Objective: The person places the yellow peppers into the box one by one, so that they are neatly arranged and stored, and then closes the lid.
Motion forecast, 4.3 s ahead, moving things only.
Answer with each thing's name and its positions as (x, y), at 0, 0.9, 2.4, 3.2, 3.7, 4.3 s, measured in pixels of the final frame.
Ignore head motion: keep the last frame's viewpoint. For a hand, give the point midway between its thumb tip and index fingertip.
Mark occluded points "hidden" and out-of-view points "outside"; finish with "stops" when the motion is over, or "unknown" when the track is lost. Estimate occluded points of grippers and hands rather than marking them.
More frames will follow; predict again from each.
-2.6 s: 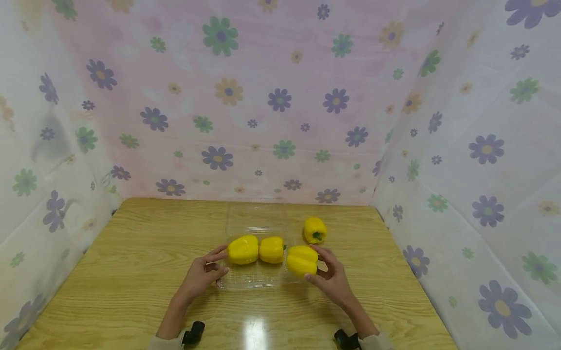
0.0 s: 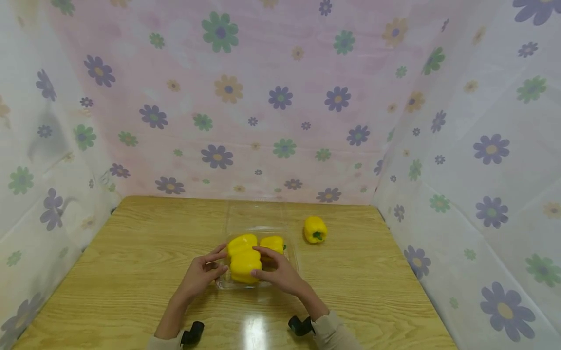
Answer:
right hand: (256, 260) (256, 263) (258, 267) (303, 246) (325, 235) (331, 229)

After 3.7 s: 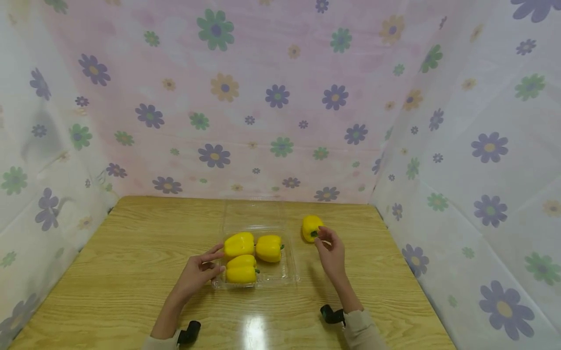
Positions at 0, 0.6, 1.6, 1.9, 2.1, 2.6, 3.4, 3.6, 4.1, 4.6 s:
right hand: (323, 235) (329, 228) (322, 226) (320, 227) (320, 227) (320, 227) (320, 226) (320, 225) (317, 224) (319, 220)

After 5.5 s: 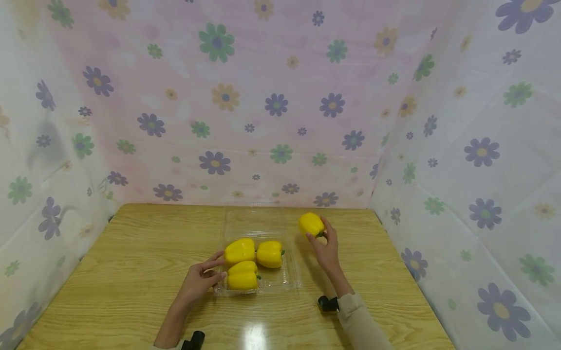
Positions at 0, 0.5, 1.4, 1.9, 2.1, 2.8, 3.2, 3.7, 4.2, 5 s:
yellow bell pepper: (311, 226) (312, 231) (302, 238) (297, 243) (293, 248) (282, 261) (277, 268) (274, 269) (271, 272) (274, 275)
right hand: (320, 226) (321, 231) (312, 240) (307, 245) (305, 248) (293, 260) (286, 265) (284, 264) (278, 267) (278, 267)

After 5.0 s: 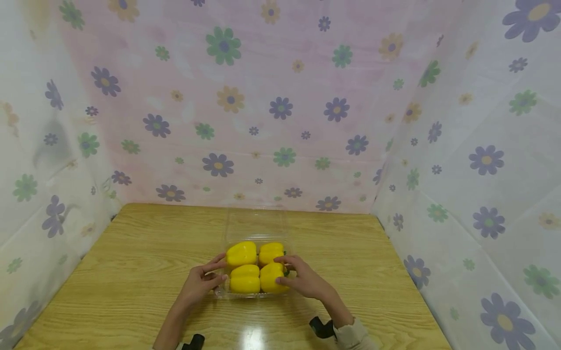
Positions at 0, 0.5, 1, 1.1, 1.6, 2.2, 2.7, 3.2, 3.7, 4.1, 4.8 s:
right hand: (279, 271) (281, 274) (281, 273) (283, 272) (296, 265) (304, 257) (305, 254) (301, 251) (297, 239) (294, 234) (292, 231)

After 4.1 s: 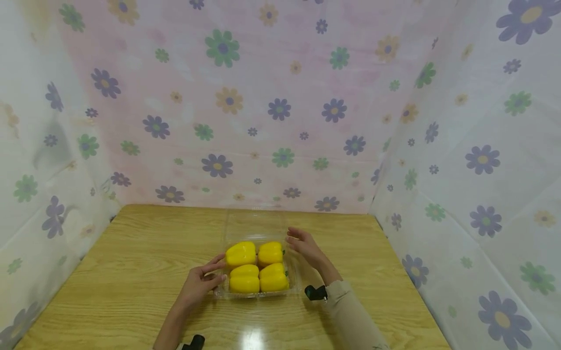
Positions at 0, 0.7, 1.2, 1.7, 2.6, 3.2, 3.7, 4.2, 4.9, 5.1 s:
left hand: (231, 272) (232, 272) (232, 272) (231, 272) (231, 272) (228, 273) (225, 268) (216, 259) (217, 277) (219, 283)
right hand: (293, 234) (291, 231) (292, 228) (295, 219) (300, 225) (302, 228) (303, 239) (303, 245) (298, 277) (299, 282)

